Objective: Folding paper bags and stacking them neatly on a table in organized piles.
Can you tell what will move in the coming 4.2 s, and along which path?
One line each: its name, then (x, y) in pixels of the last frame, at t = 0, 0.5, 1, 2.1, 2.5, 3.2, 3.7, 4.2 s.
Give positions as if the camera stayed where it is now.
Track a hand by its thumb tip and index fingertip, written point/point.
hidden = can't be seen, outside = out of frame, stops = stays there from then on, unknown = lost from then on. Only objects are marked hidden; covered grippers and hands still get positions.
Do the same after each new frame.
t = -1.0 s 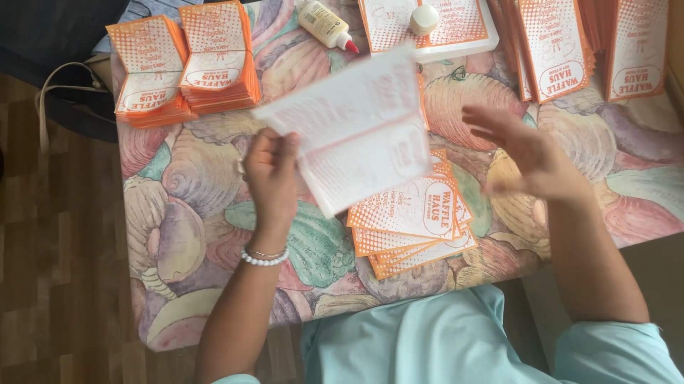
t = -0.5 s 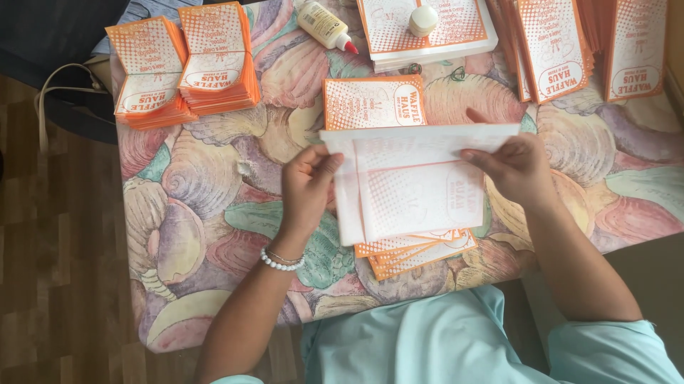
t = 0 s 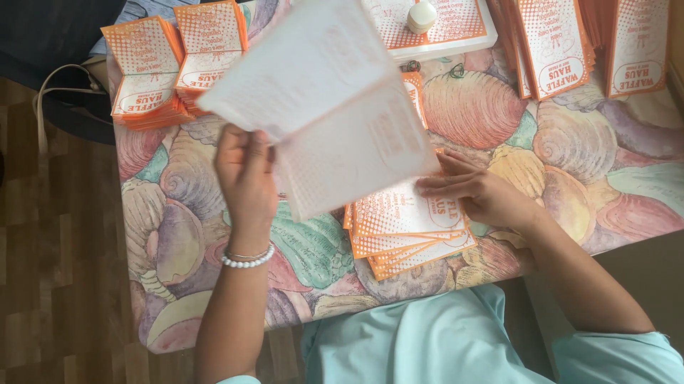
orange and white paper bag: (326, 107) (415, 218) (406, 242) stops
orange and white paper bag: hidden hidden (554, 32) (413, 169) (417, 205) (409, 223) hidden hidden
orange and white paper bag: hidden hidden hidden hidden (285, 88) (407, 168) (404, 200) hidden
orange and white paper bag: hidden hidden hidden hidden hidden hidden (307, 99) (407, 205)
left hand: (262, 134)/(259, 126) (360, 195)/(377, 202) (401, 231)/(403, 190) (358, 153)/(355, 160) (244, 110)/(238, 95) (343, 154)/(339, 162) (252, 121)/(252, 108) (358, 192)/(377, 204)
right hand: (461, 195)/(421, 192) (515, 88)/(554, 56) (565, 61)/(565, 59) (454, 157)/(457, 144) (475, 182)/(450, 180) (448, 140)/(457, 111) (460, 190)/(425, 197) (493, 145)/(474, 138)

